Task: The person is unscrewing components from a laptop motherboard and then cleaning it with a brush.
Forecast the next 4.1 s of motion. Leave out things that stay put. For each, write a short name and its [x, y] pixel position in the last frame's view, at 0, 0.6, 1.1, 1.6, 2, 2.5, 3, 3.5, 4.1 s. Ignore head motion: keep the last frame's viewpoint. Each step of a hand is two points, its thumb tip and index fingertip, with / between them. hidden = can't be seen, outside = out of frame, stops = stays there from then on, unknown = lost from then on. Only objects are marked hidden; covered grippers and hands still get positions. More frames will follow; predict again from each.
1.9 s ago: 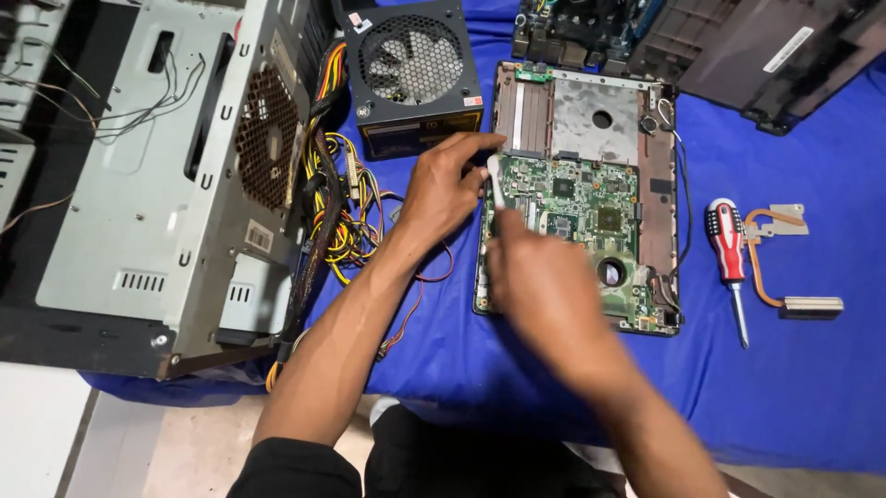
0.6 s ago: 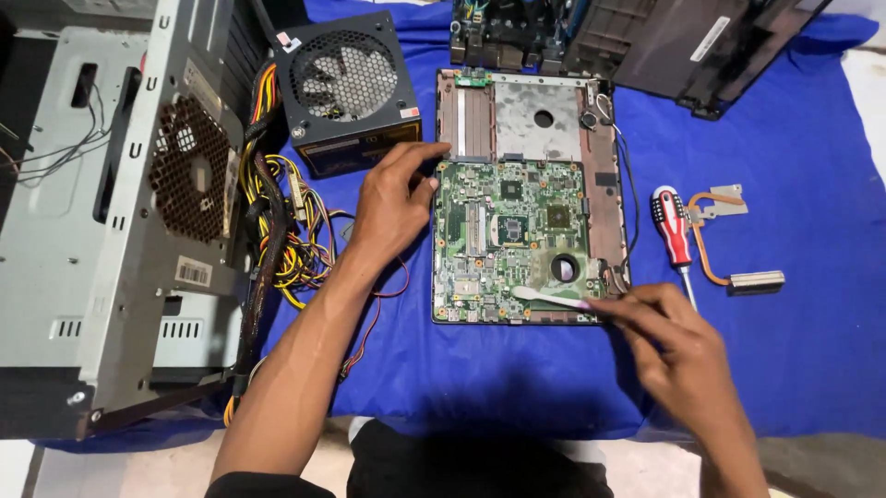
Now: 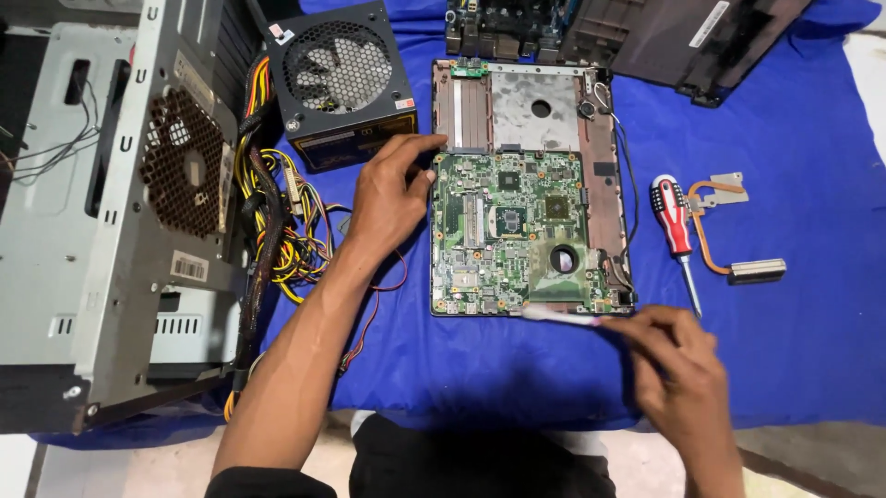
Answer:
white and purple toothbrush: [576, 318] [557, 327] [529, 327] [645, 335] [630, 328] [641, 328] [643, 302] [654, 235] [634, 189]
right hand: [632, 346]/[604, 322] [609, 347]/[575, 331] [581, 344]/[553, 330] [692, 361]/[674, 338] [681, 349]/[657, 329] [684, 347]/[665, 329] [697, 321]/[673, 302] [703, 261]/[680, 243] [685, 174]/[661, 173]

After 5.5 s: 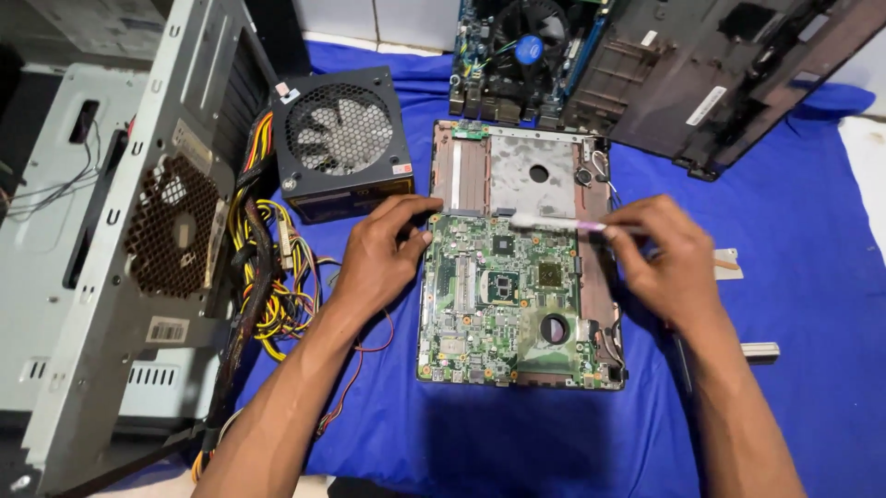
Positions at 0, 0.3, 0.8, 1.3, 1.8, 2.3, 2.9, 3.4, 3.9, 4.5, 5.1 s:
white and purple toothbrush: [565, 224] [540, 229] [511, 226] [511, 217] [498, 223] [502, 244] [518, 246] [525, 262] [506, 285] [514, 226] [435, 213]
right hand: [609, 222]/[604, 218] [580, 234]/[575, 228] [561, 244]/[546, 240] [558, 234]/[539, 228] [562, 236]/[537, 232] [553, 246]/[534, 242] [570, 253]/[550, 247] [580, 260]/[555, 256] [561, 269]/[537, 264] [566, 250]/[555, 234] [599, 230]/[617, 201]

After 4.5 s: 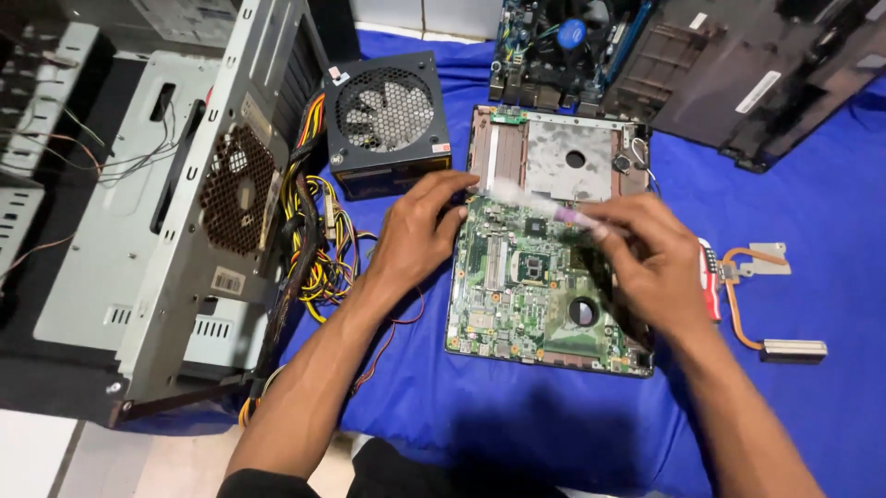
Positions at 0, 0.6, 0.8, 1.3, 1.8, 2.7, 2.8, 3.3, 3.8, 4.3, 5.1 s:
white and purple toothbrush: [545, 206] [469, 187] [471, 207] [453, 222] [456, 232] [492, 239] [485, 210] [522, 209] [515, 215] [462, 212] [442, 237]
left hand: [464, 211]/[479, 180] [451, 202]/[465, 191] [446, 223]/[454, 207] [433, 232]/[432, 230] [434, 242]/[432, 239] [470, 246]/[468, 243] [465, 229]/[466, 227] [498, 216]/[499, 218] [489, 227]/[491, 225] [447, 226]/[446, 222] [424, 257]/[424, 255]
right hand: [597, 231]/[586, 214] [632, 213]/[652, 182] [623, 212]/[637, 180] [606, 214]/[617, 181] [605, 214]/[611, 189] [609, 216]/[614, 197] stops

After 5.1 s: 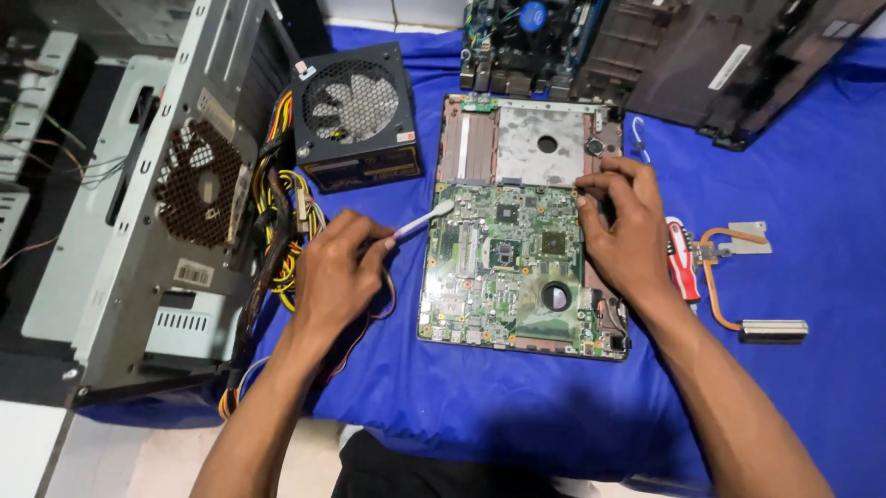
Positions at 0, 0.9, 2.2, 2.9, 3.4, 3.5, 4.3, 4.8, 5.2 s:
white and purple toothbrush: [410, 227] [422, 288] [422, 335] [382, 351] [413, 351] [455, 351] [397, 353] [423, 350] [421, 352]
left hand: [393, 247]/[392, 245] [399, 306]/[397, 307] [393, 340]/[394, 339] [355, 362]/[362, 361] [379, 355]/[392, 356] [418, 354]/[431, 355] [365, 358]/[375, 361] [388, 352]/[400, 357] [386, 354]/[398, 356]

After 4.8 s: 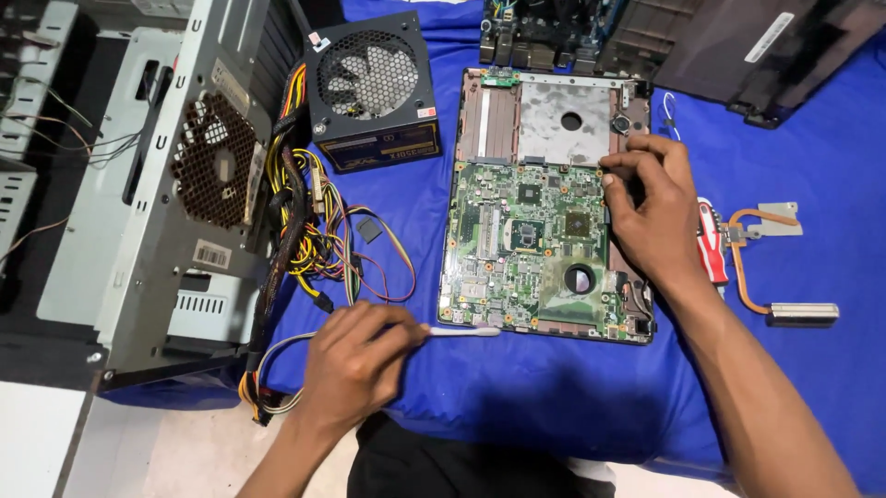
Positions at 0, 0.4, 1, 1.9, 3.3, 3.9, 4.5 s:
white and purple toothbrush: [447, 332] [445, 334] [424, 327] [428, 331] [427, 273] [453, 263] [494, 281]
left hand: [411, 334]/[424, 338] [409, 335]/[421, 338] [398, 335]/[396, 334] [416, 357]/[415, 350] [403, 283]/[410, 285] [432, 276]/[435, 278] [465, 279]/[468, 282]

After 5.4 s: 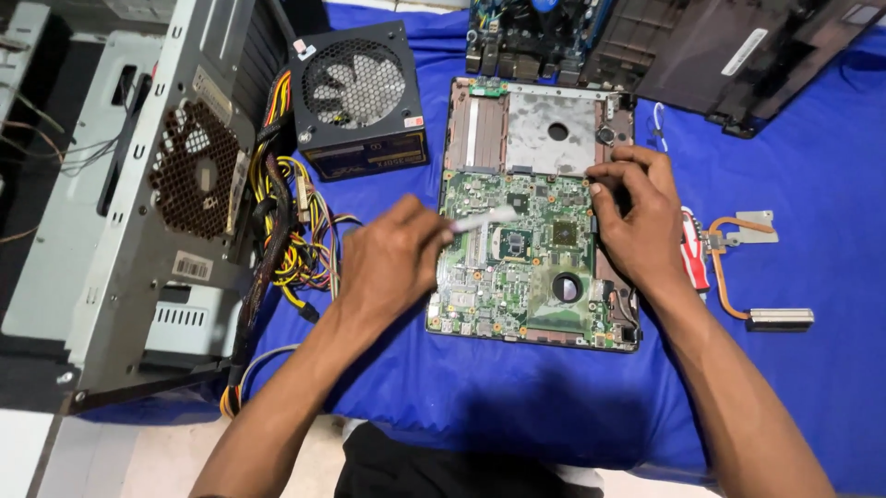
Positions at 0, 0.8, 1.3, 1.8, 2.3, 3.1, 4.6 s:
white and purple toothbrush: [468, 223] [436, 202] [448, 186] [472, 182] [529, 191] [536, 167] [508, 198]
left hand: [441, 233]/[445, 230] [416, 217]/[416, 212] [431, 197]/[429, 195] [453, 192]/[450, 193] [497, 193]/[506, 197] [519, 184]/[529, 176] [429, 193]/[442, 163]
right hand: [597, 188]/[593, 173] [597, 188]/[594, 174] [597, 187]/[594, 172] [597, 188]/[594, 173] [597, 189]/[595, 174] [606, 184]/[608, 161] [542, 206]/[538, 198]

